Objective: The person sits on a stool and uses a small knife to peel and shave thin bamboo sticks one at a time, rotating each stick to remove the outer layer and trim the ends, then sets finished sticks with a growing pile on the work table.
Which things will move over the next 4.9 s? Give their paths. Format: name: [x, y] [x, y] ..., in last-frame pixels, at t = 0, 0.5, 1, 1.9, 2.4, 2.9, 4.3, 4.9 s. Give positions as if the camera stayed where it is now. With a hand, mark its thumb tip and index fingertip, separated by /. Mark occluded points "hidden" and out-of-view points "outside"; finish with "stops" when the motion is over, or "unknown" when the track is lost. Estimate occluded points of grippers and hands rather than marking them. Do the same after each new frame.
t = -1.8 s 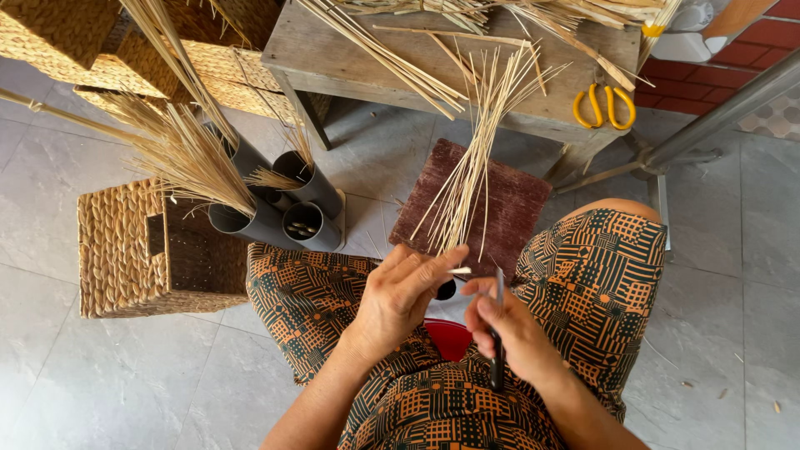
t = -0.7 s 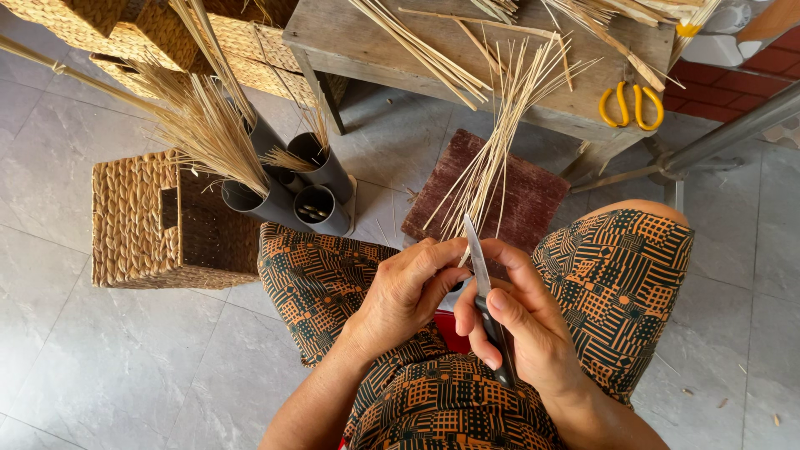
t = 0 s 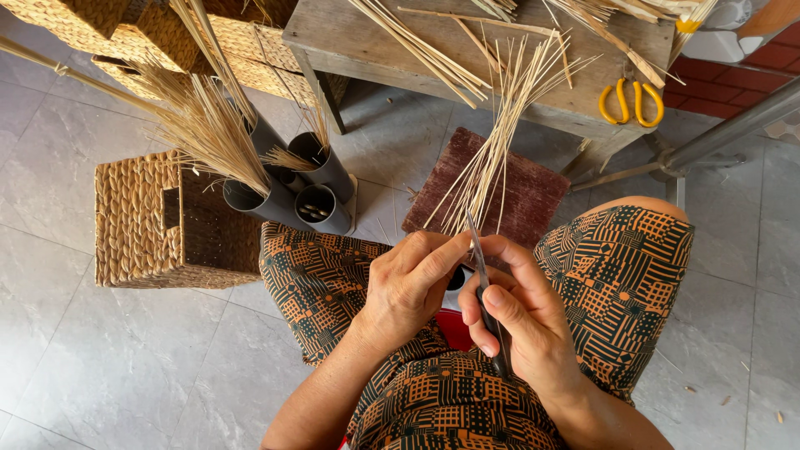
small black-handled knife: [485, 295] [483, 294] [483, 294] [483, 287] [477, 284] [476, 279] [515, 231] [536, 199]
split bamboo stick: [468, 250] [465, 248] [464, 250] [464, 247] [460, 246] [461, 243] [508, 195] [517, 209]
left hand: [454, 262]/[469, 233] [467, 258]/[466, 238] [466, 259]/[465, 242] [460, 256]/[462, 240] [459, 255]/[457, 247] [460, 262]/[459, 244] [450, 317]/[447, 338] [476, 271]/[502, 276]
right hand: [497, 288]/[478, 241] [492, 286]/[471, 247] [494, 288]/[470, 246] [493, 279]/[470, 252] [487, 276]/[468, 247] [486, 269]/[465, 240] [503, 244]/[509, 208] [523, 210]/[532, 171]

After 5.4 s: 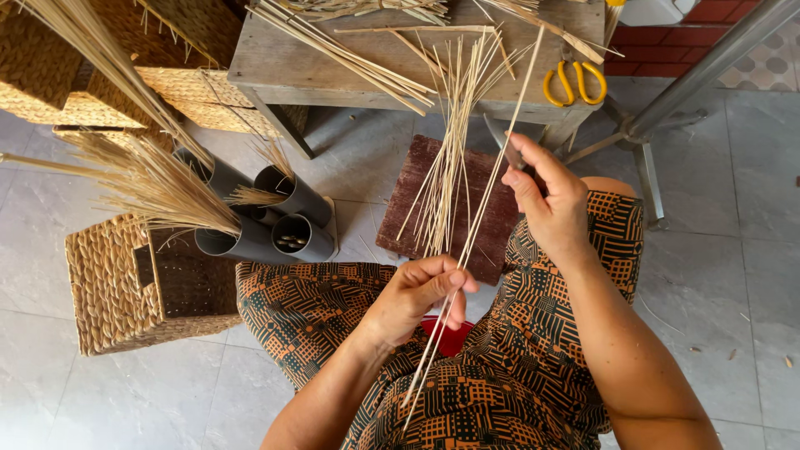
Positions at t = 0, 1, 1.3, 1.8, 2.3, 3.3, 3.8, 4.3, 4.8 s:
small black-handled knife: [518, 160] [597, 124] [593, 137] [580, 160] [582, 165] [455, 253] [535, 237] [578, 227] [506, 186]
split bamboo stick: [478, 222] [455, 236] [432, 219] hidden hidden hidden hidden hidden hidden
thin bamboo stick: hidden hidden hidden hidden [448, 161] [467, 214] [471, 240] [475, 177] [468, 225]
left hand: [459, 275]/[471, 290] [429, 295]/[442, 303] [450, 206]/[458, 211] [464, 137]/[461, 137] [457, 166]/[459, 168] [408, 282]/[413, 287] [385, 301]/[390, 308] [399, 258]/[403, 260] [464, 236]/[464, 236]
right hand: [510, 173]/[515, 137] [597, 105]/[594, 81] [596, 116]/[583, 102] [582, 140]/[564, 129] [583, 144]/[567, 133] [448, 256]/[437, 238] [530, 220]/[517, 199] [575, 205]/[566, 177] [485, 178]/[491, 142]

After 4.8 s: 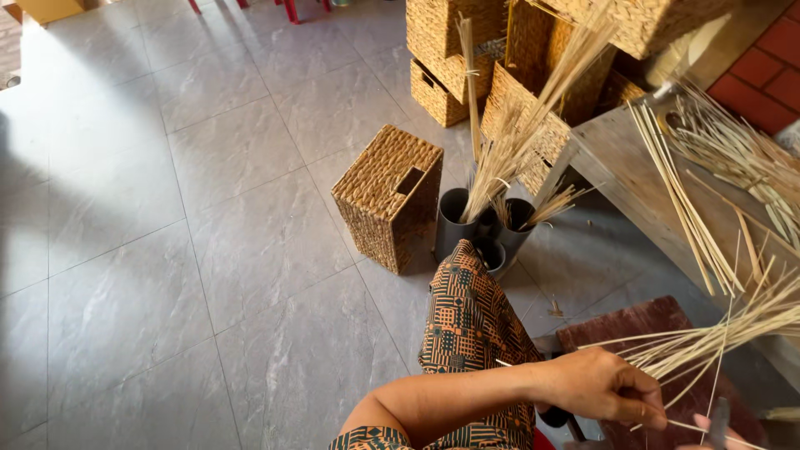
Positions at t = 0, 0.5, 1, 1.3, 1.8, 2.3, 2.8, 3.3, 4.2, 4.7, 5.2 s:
small black-handled knife: [719, 427] [685, 438] [647, 449] outside outside outside outside outside outside outside outside
thin bamboo stick: [650, 416] [649, 419] [714, 427] outside outside outside outside outside [733, 433] outside outside
left hand: [657, 426]/[649, 423] [621, 412]/[617, 410] [610, 401]/[612, 403] [593, 418]/[586, 418] [557, 413]/[555, 415] [551, 412]/[549, 412] [585, 425]/[583, 431] [567, 424]/[564, 426] [573, 402]/[574, 409] [585, 433]/[583, 432] [554, 414]/[556, 422]

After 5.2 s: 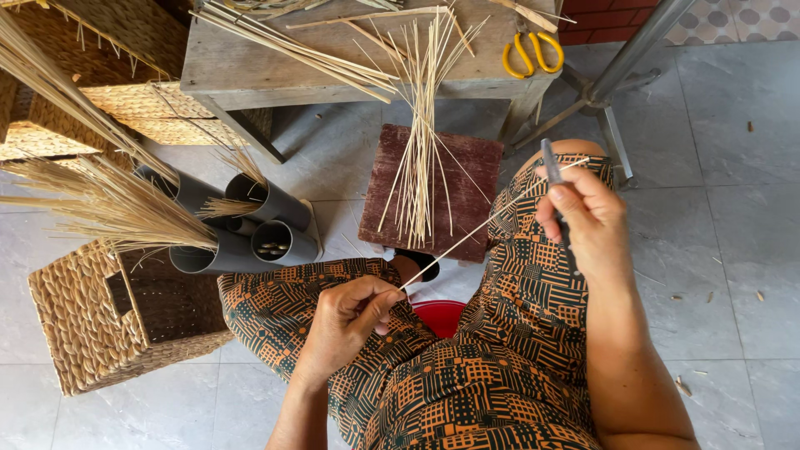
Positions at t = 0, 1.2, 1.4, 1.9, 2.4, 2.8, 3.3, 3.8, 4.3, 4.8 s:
small black-handled knife: [561, 206] [603, 209] [520, 247] [460, 255] [519, 216] [607, 197] [452, 260] [558, 213] [481, 284] [476, 265]
thin bamboo stick: [475, 230] [459, 206] [444, 208] [495, 205] [481, 217] [431, 246] [481, 200] [467, 240] [309, 215] [391, 239]
left hand: [393, 297]/[401, 297] [373, 284]/[381, 284] [383, 274]/[387, 273] [406, 285]/[408, 288] [395, 298]/[400, 303] [379, 290]/[384, 296] [401, 286]/[405, 292] [383, 299]/[389, 308] [351, 244]/[349, 231] [422, 265]/[434, 261]
right hand: [554, 189]/[541, 176] [610, 196]/[607, 149] [520, 247]/[501, 206] [453, 257]/[436, 229] [515, 214]/[504, 187] [598, 173]/[595, 144] [445, 261]/[428, 242] [556, 191]/[544, 175] [478, 276]/[451, 260] [464, 246]/[446, 219]

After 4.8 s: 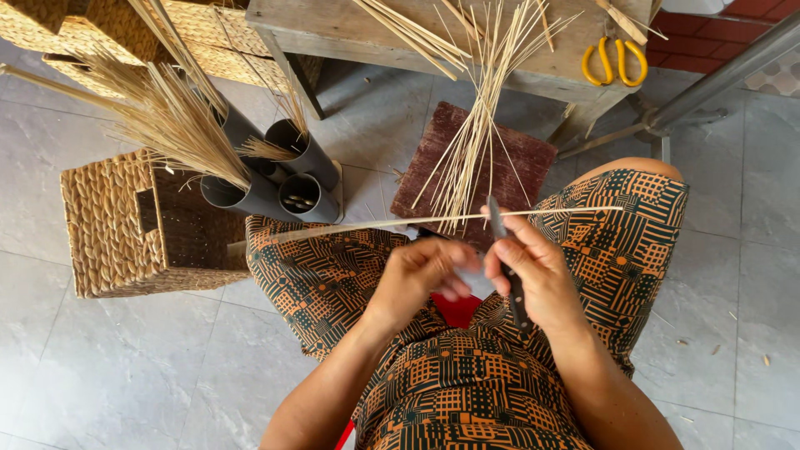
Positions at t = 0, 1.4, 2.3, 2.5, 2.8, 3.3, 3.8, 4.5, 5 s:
small black-handled knife: [508, 265] [592, 241] [653, 234] [515, 258] [521, 255] [627, 241] [516, 257] [496, 258] [563, 245]
thin bamboo stick: [428, 220] [501, 236] [489, 219] [500, 217] [504, 222] [476, 205] [461, 238] [501, 222] [494, 241]
left hand: [455, 252]/[467, 251] [432, 272]/[437, 275] [414, 261]/[422, 267] [427, 264]/[433, 269] [427, 272]/[433, 278] [408, 260]/[417, 269] [439, 259]/[433, 237] [435, 269]/[436, 277] [420, 280]/[418, 291]
right hand: [501, 243]/[487, 212] [594, 216]/[583, 188] [660, 212]/[648, 183] [518, 256]/[505, 218] [513, 238]/[495, 218] [625, 221]/[611, 191] [508, 238]/[492, 214] [490, 252]/[470, 233] [562, 227]/[543, 205]

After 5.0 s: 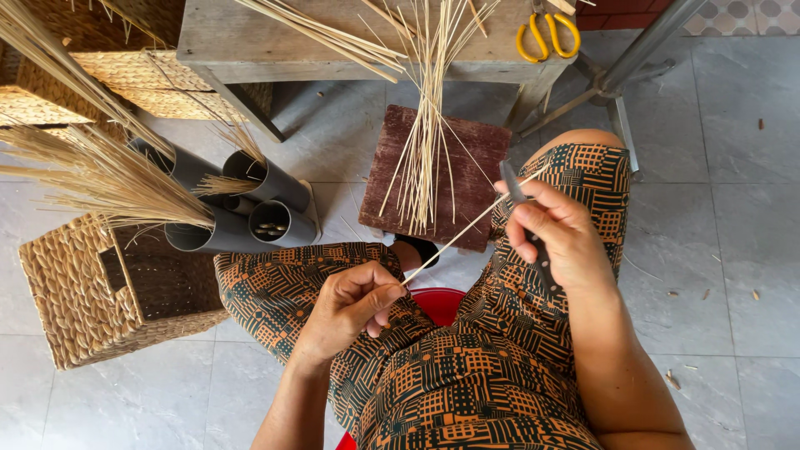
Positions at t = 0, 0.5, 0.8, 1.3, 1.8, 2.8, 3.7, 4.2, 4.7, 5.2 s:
small black-handled knife: [528, 225] [496, 248] [467, 256] [514, 239] [588, 209] [493, 248] [496, 254] [479, 258] [529, 228] [556, 232]
thin bamboo stick: [460, 234] [467, 210] [475, 215] [468, 232] [438, 218] [464, 227] [455, 216] [466, 225] [461, 237] [450, 219]
left hand: [396, 286]/[396, 297] [401, 272]/[404, 282] [409, 276]/[411, 287] [398, 288]/[399, 299] [381, 277]/[384, 287] [400, 284]/[400, 296] [397, 274]/[400, 283] [402, 283]/[403, 295] [394, 289]/[395, 301] [396, 274]/[398, 285]
right hand: [522, 208]/[501, 189] [496, 248]/[475, 211] [458, 252]/[437, 239] [507, 223]/[484, 210] [583, 191]/[566, 161] [484, 233]/[460, 222] [496, 249]/[474, 213] [465, 245]/[443, 236] [525, 208]/[504, 193] [554, 212]/[528, 176]

